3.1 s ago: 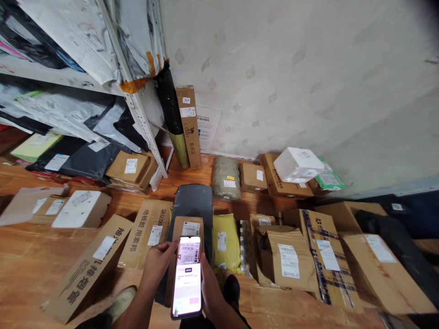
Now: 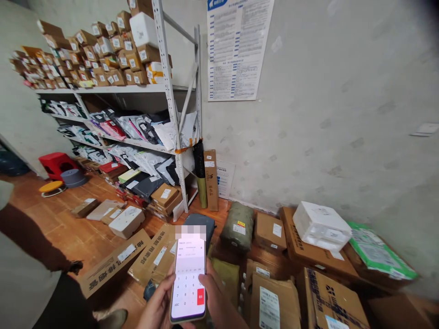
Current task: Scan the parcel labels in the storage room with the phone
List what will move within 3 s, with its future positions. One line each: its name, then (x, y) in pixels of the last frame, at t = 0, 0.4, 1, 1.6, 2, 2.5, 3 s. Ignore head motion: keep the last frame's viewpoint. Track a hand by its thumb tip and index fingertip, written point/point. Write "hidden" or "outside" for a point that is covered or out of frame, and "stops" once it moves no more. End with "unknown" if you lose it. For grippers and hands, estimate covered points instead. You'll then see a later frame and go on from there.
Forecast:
left hand: (174, 272)/(181, 256) (178, 276)/(181, 252) (181, 277)/(178, 253) (176, 298)/(175, 255) (178, 296)/(171, 259) (174, 299)/(169, 260) (173, 301)/(174, 257)

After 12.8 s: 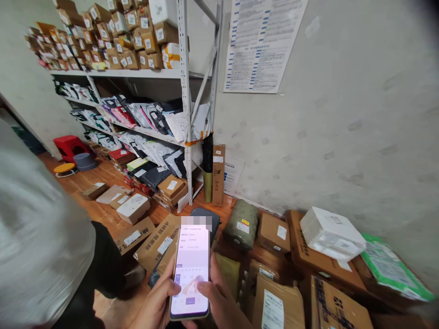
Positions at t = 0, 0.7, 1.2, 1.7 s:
right hand: (198, 283)/(195, 247) (201, 270)/(198, 245) (206, 276)/(197, 246) (210, 276)/(195, 242)

